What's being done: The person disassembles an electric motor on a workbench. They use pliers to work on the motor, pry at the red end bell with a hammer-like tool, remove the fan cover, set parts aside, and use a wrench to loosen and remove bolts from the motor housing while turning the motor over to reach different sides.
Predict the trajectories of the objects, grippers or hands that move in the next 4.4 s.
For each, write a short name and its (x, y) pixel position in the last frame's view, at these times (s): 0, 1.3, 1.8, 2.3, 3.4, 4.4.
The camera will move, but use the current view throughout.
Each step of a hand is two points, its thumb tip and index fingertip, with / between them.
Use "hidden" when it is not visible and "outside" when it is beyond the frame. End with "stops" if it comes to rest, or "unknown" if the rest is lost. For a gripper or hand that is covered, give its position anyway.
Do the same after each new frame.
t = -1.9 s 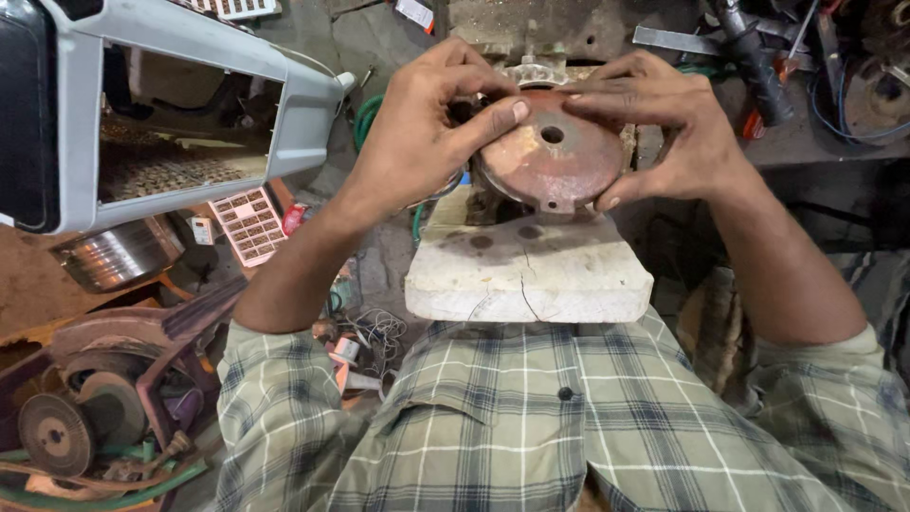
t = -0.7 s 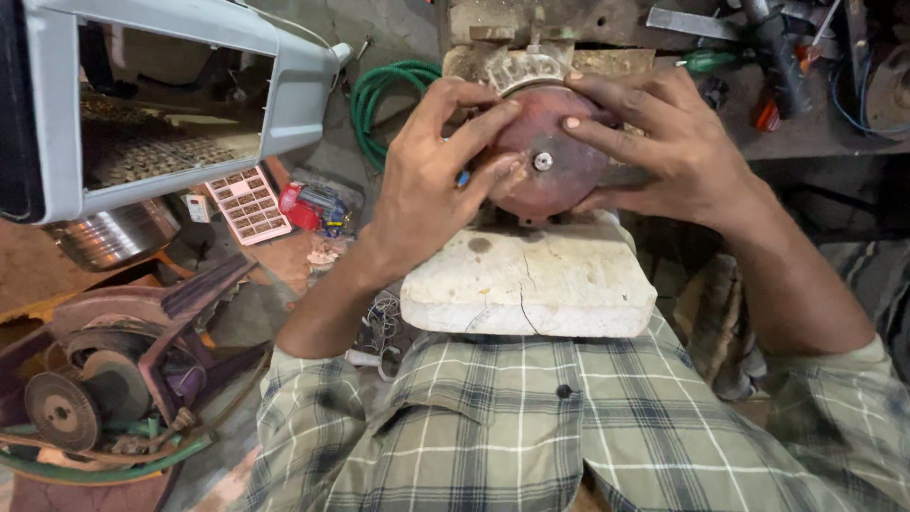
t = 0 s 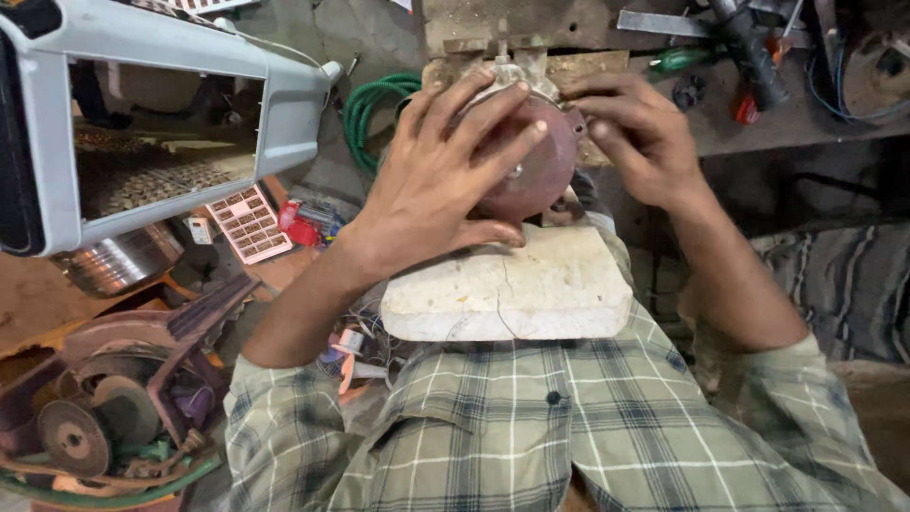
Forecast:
round red motor end bell: (518, 161) (518, 150) (520, 158) (524, 150) (512, 136) (529, 126)
left hand: (514, 246)/(535, 130) (532, 229)/(547, 136) (534, 229)/(554, 131) (543, 224)/(558, 128) (470, 156)/(479, 122) (491, 167)/(419, 68)
right hand: (583, 135)/(573, 102) (566, 166)/(562, 136) (552, 176)/(563, 149) (557, 171)/(565, 139) (526, 246)/(517, 122) (564, 135)/(569, 45)

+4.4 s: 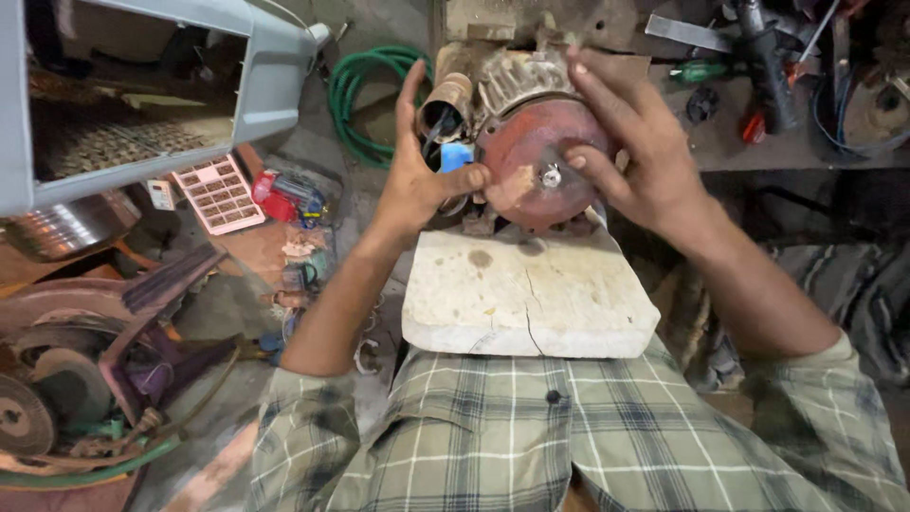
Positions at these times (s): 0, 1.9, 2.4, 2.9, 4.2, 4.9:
round red motor end bell: (547, 166) (529, 164) (529, 164) (529, 164) (520, 162) (512, 158)
claw hammer with steel handle: hidden hidden (742, 102) (670, 114) (558, 110) (583, 120)
left hand: (486, 178)/(419, 63) (382, 157)/(337, 41) (429, 121)/(401, 25) (458, 105)/(428, 15) (479, 216)/(499, 95) (486, 226)/(524, 114)

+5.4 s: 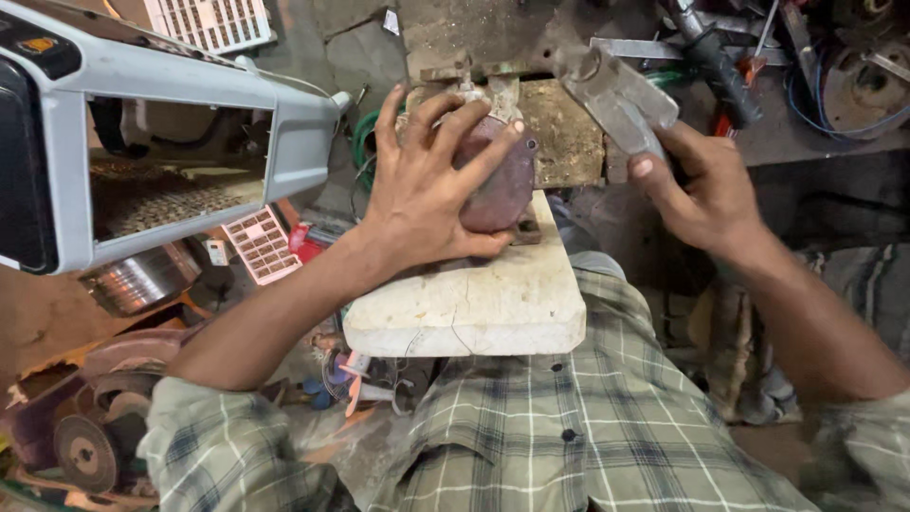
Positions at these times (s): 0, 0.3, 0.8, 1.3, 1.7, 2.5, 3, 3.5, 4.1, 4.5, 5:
round red motor end bell: (486, 175) (475, 168) (475, 168) (484, 170) (486, 174) (507, 183) (520, 189) (495, 184) (497, 180) (476, 183) (476, 183)
claw hammer with steel handle: (651, 154) (680, 194) (667, 183) (725, 198) (685, 236) (673, 253) (668, 265) (649, 276) (629, 256) (677, 259) (656, 217)
left hand: (503, 242)/(514, 135) (458, 181)/(423, 78) (460, 184)/(412, 83) (493, 235)/(471, 120) (485, 234)/(484, 141) (515, 241)/(513, 152) (517, 240)/(514, 166) (498, 246)/(496, 160) (484, 233)/(502, 158) (462, 183)/(424, 103) (444, 183)/(382, 101)
right hand: (638, 160)/(631, 131) (652, 208)/(657, 176) (635, 210)/(677, 184) (686, 209)/(680, 170) (673, 241)/(669, 220) (640, 268)/(643, 233) (628, 284)/(645, 251) (607, 288)/(630, 256) (576, 284)/(630, 266) (643, 268)/(648, 248) (612, 231)/(628, 192)

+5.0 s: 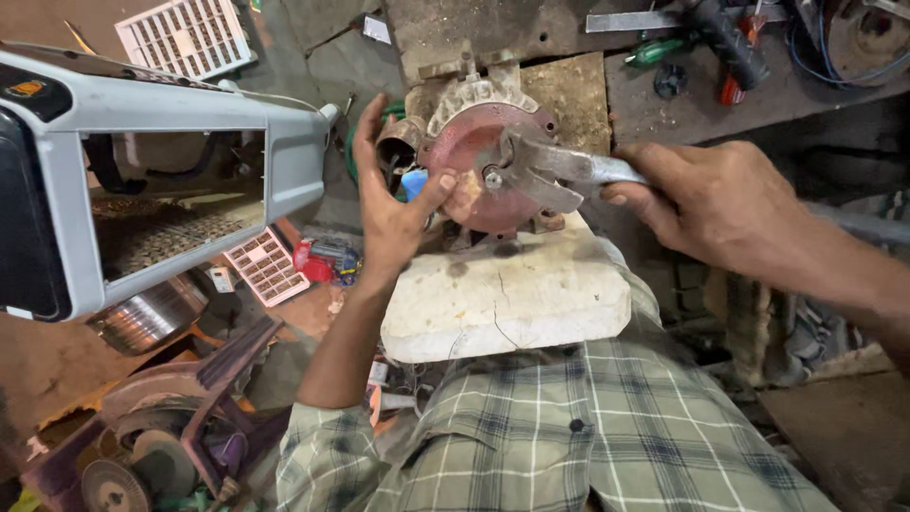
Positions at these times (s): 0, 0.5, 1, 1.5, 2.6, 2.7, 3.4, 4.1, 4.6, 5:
claw hammer with steel handle: (668, 182) (681, 190) (664, 235) (701, 181) (634, 98) stops
left hand: (449, 176)/(377, 102) (453, 170)/(399, 102) (444, 163)/(402, 104) (467, 233)/(466, 158) (488, 239)/(487, 166) (485, 237)/(486, 166) (484, 230)/(487, 163) (486, 254)/(490, 163) (482, 260)/(480, 168) (492, 268)/(486, 173)
right hand: (624, 202)/(634, 163) (635, 211)/(676, 196) (613, 244)/(633, 217) (664, 195)/(666, 165) (542, 233)/(515, 105) (520, 255)/(476, 128) (515, 256)/(475, 130) (509, 246)/(482, 127) (529, 155)/(524, 122) (501, 179)/(500, 107)

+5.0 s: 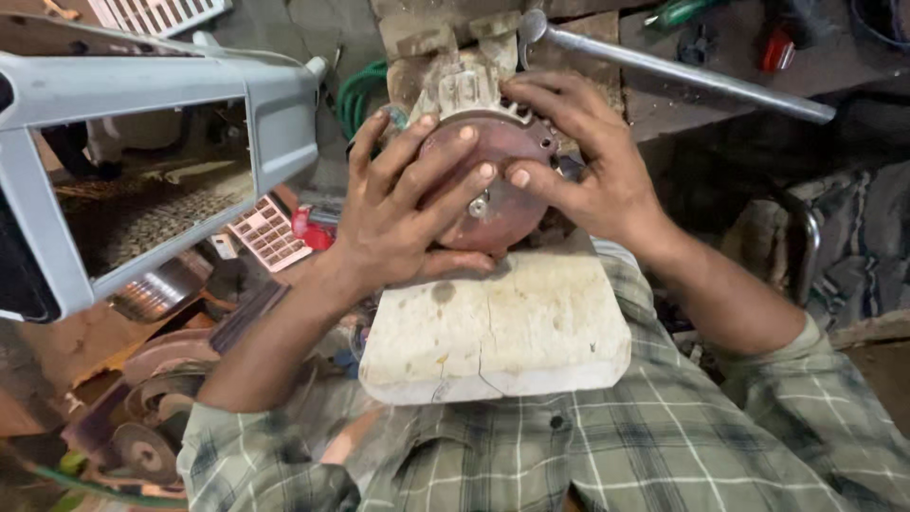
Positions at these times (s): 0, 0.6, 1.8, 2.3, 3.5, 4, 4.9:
round red motor end bell: (483, 186) (474, 168) (482, 152) stops
claw hammer with steel handle: (668, 68) (668, 68) (740, 110) (742, 165) (734, 148) (780, 142) (796, 130)
left hand: (498, 274)/(490, 172) (430, 177)/(304, 79) (423, 136)/(374, 58) (422, 127)/(378, 58) (422, 110)/(381, 57) stops
right hand: (508, 179)/(506, 91) (503, 150)/(500, 70) (736, 137)/(786, 141) (717, 193)/(773, 179) (726, 170)/(797, 132) (764, 167)/(808, 129) (763, 156)/(795, 104)

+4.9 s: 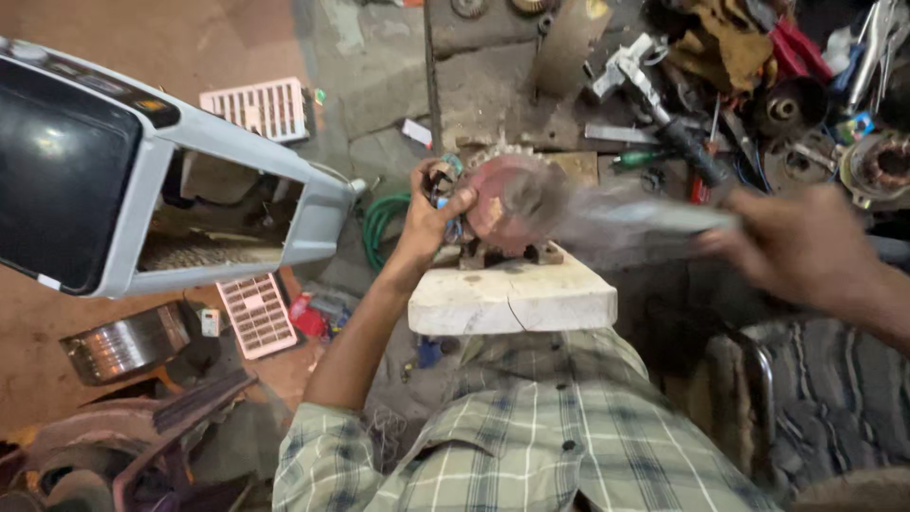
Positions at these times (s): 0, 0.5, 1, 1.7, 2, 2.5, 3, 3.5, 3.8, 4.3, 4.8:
claw hammer with steel handle: (704, 220) (730, 225) (729, 163) (688, 239) (658, 254) (672, 191) (685, 244) (657, 240) (673, 186) (809, 99) hidden
left hand: (466, 194)/(440, 161) (465, 199)/(441, 168) (468, 199)/(441, 166) (474, 196)/(445, 160) (468, 196)/(441, 162) (468, 200)/(442, 165) (470, 199)/(442, 164) (464, 193)/(436, 159) (463, 196)/(439, 162) (407, 186)/(413, 165) (408, 198)/(433, 199)
right hand: (690, 243)/(706, 219) (726, 228)/(716, 227) (712, 204)/(694, 196) (663, 256)/(712, 246) (640, 269)/(672, 247) (669, 208)/(685, 213) (655, 260)/(701, 244) (620, 253)/(667, 242) (659, 208)/(683, 219) (779, 92)/(805, 99) unknown

